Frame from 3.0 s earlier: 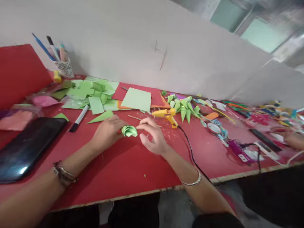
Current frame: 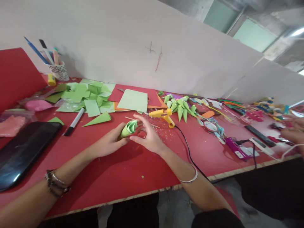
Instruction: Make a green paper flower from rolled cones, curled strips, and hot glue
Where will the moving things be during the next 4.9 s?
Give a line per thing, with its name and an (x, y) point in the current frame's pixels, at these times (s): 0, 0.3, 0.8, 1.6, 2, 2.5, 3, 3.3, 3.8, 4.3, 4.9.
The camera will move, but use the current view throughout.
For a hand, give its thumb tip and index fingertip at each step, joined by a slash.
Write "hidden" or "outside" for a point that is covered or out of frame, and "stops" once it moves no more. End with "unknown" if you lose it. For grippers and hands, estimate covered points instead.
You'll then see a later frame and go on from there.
rolled green paper cone flower: (129, 129) (128, 129) (136, 120) (136, 121) (137, 122) (137, 121) (134, 121) (132, 124) (132, 127) (131, 127) (131, 130)
left hand: (129, 137)/(133, 129) (133, 138)/(138, 134) (129, 130)/(127, 124) (126, 131)/(132, 121) (126, 131)/(132, 123) (126, 131)/(131, 121) (124, 126)/(123, 116) (122, 124)/(122, 122) (120, 125)/(122, 124) (119, 123)/(122, 121) (123, 127)/(125, 123)
right hand: (130, 138)/(133, 118) (128, 139)/(127, 128) (135, 129)/(137, 121) (136, 129)/(133, 120) (136, 129)/(135, 119) (137, 129)/(135, 124) (135, 128)/(133, 124) (133, 131)/(131, 125) (134, 132)/(132, 130) (133, 133)/(129, 129) (131, 136)/(130, 135)

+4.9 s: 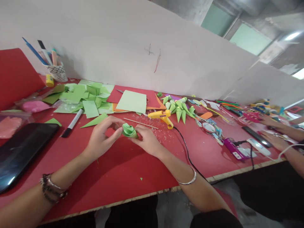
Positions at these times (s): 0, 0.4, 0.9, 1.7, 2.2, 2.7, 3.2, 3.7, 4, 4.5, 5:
rolled green paper cone flower: (130, 131) (127, 131) (127, 132) (131, 132) (129, 134) (129, 129) (129, 127) (129, 126) (128, 131) (129, 137) (128, 142)
left hand: (121, 128)/(124, 125) (120, 128)/(122, 127) (119, 128)/(125, 128) (121, 126)/(126, 124) (121, 127)/(126, 125) (124, 130)/(127, 119) (124, 131)/(129, 121) (122, 131)/(129, 119) (129, 138)/(131, 122) (132, 143)/(133, 123) (133, 147)/(136, 136)
right hand: (129, 138)/(129, 136) (129, 139)/(129, 137) (129, 139)/(130, 136) (128, 140)/(130, 135) (125, 145)/(123, 136) (128, 139)/(126, 131) (131, 134)/(128, 126) (132, 133)/(128, 125) (131, 136)/(129, 129) (130, 141)/(128, 134) (130, 144)/(127, 140)

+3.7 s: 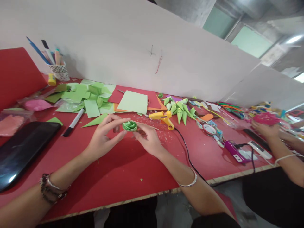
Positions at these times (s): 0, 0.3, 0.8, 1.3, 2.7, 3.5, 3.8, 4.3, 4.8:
rolled green paper cone flower: (130, 126) (129, 131) (130, 138) (129, 142) (131, 145) (129, 141) (131, 140) (126, 135) (130, 124)
left hand: (124, 131)/(130, 119) (130, 138)/(133, 122) (133, 144)/(135, 123) (134, 147)/(137, 136) (134, 148)/(139, 135) (131, 144)/(137, 133) (134, 148)/(136, 139) (132, 142)/(133, 139) (132, 143)/(138, 142)
right hand: (133, 133)/(129, 125) (132, 136)/(130, 130) (131, 141)/(129, 134) (131, 144)/(128, 140) (132, 142)/(128, 138) (130, 143)/(126, 136) (127, 145)/(127, 146) (126, 146)/(125, 147) (126, 145)/(124, 154)

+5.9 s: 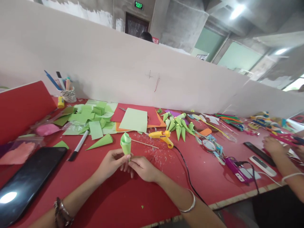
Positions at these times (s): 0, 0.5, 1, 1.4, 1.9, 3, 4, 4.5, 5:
rolled green paper cone flower: (126, 145) (126, 146) (122, 148) (122, 149) (124, 153) (130, 147) (126, 150) (122, 148) (124, 148)
left hand: (132, 156)/(129, 163) (129, 149)/(133, 149) (127, 149)/(132, 153) (128, 153)/(133, 148) (131, 158)/(136, 155) (133, 161)/(136, 161) (132, 160)/(129, 161) (126, 153)/(127, 151) (126, 151)/(127, 148)
right hand: (127, 163)/(124, 172) (127, 166)/(122, 174) (126, 168)/(122, 175) (125, 166)/(129, 175) (127, 166)/(129, 171) (132, 167)/(126, 177) (128, 163)/(129, 171) (127, 165)/(124, 174) (128, 162)/(123, 173)

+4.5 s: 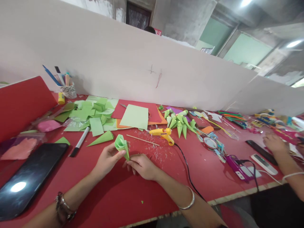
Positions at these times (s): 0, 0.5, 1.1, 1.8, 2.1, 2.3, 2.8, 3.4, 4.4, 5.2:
left hand: (127, 151)/(127, 148) (126, 149)/(128, 145) (123, 148)/(127, 144) (124, 148)/(120, 146) (124, 150)/(125, 146) (123, 148)/(125, 147) (120, 147)/(125, 142) (118, 144)/(124, 140) (104, 134)/(114, 132) (127, 146)/(123, 126)
right hand: (127, 162)/(124, 170) (128, 159)/(123, 169) (129, 164)/(127, 175) (125, 168)/(122, 173) (126, 166)/(120, 172) (126, 167)/(120, 171) (127, 162)/(122, 169) (127, 163)/(122, 168) (130, 156)/(124, 162) (127, 162)/(125, 166)

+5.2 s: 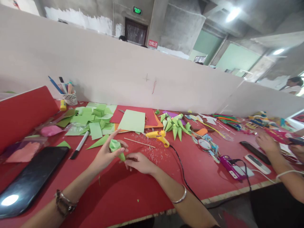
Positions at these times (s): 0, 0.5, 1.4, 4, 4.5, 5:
rolled green paper cone flower: (117, 149) (122, 153) (128, 148) (120, 157) (115, 162) (115, 162)
left hand: (124, 147)/(120, 129) (133, 154)/(133, 151) (132, 152)/(129, 153) (129, 157)/(126, 147) (91, 143)/(85, 133) (35, 137)/(25, 142)

